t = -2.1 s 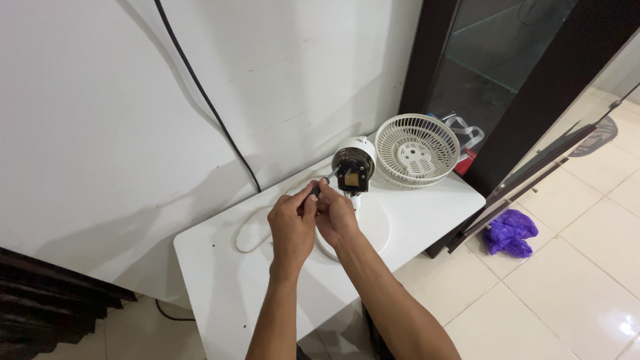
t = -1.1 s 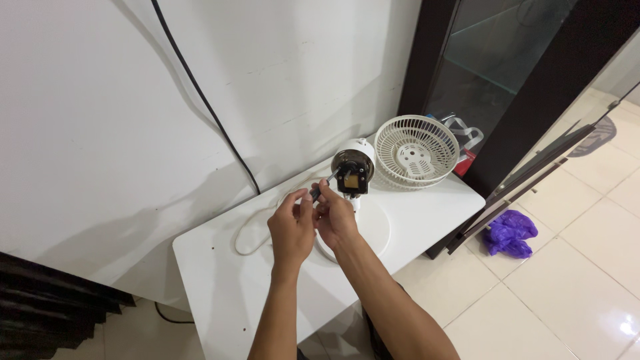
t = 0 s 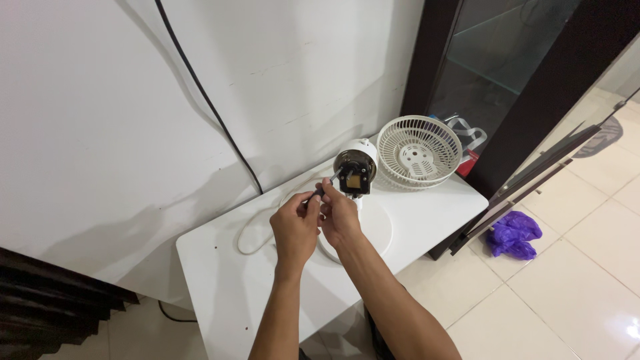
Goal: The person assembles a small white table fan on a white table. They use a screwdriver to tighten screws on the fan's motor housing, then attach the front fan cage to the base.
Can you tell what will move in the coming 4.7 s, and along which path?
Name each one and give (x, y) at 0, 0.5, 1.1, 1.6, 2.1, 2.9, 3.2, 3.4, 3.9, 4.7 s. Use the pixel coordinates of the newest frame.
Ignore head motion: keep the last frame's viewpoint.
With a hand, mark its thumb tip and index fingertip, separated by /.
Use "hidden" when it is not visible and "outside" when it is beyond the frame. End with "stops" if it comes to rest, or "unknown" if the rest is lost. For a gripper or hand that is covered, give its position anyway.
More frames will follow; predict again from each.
left hand: (317, 197)/(317, 197) (316, 204)/(314, 186) (317, 202)/(314, 190) (320, 205)/(315, 192) (318, 204)/(312, 195) (317, 195)/(313, 194) (327, 187)/(323, 199) (326, 186)/(323, 198) (336, 188)/(326, 198) (333, 186)/(337, 195)
right hand: (327, 180)/(318, 188) (328, 181)/(317, 186) (325, 179)/(314, 185) (325, 179)/(316, 188) (323, 182)/(317, 190) (347, 183)/(387, 145) (347, 186)/(366, 142) (349, 187)/(364, 145) (348, 188)/(360, 147) (349, 189)/(357, 147)

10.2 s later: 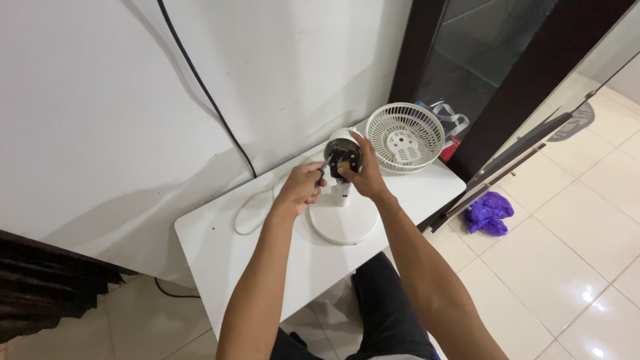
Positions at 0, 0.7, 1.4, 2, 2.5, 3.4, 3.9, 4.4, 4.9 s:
left hand: (319, 175)/(328, 163) (321, 170)/(327, 159) (325, 164)/(328, 158) (324, 170)/(332, 169) (328, 167)/(330, 170) (325, 172)/(329, 163) (325, 182)/(325, 163) (327, 187)/(323, 164) (318, 174)/(315, 162)
right hand: (340, 171)/(352, 132) (340, 171)/(351, 132) (342, 171)/(354, 133) (344, 171)/(355, 133) (342, 173)/(352, 135) (340, 174)/(353, 135) (340, 175)/(353, 137) (339, 175)/(352, 137) (345, 162)/(365, 141)

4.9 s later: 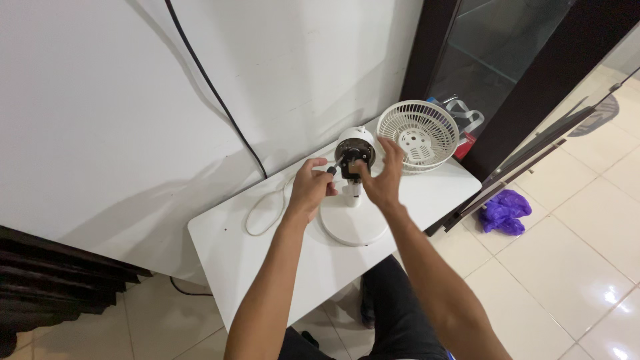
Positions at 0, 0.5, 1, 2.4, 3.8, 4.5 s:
dark-handled screwdriver: (331, 171) (334, 172) (334, 172) (338, 171) (339, 231) (352, 184)
left hand: (331, 174)/(328, 162) (335, 176)/(329, 169) (338, 174)/(330, 170) (336, 180)/(335, 165) (341, 240)/(339, 226) (352, 195)/(348, 176)
right hand: (358, 161)/(379, 140) (357, 155)/(342, 171) (348, 154)/(341, 170) (338, 167)/(333, 173) (342, 229)/(341, 231) (366, 164)/(378, 129)

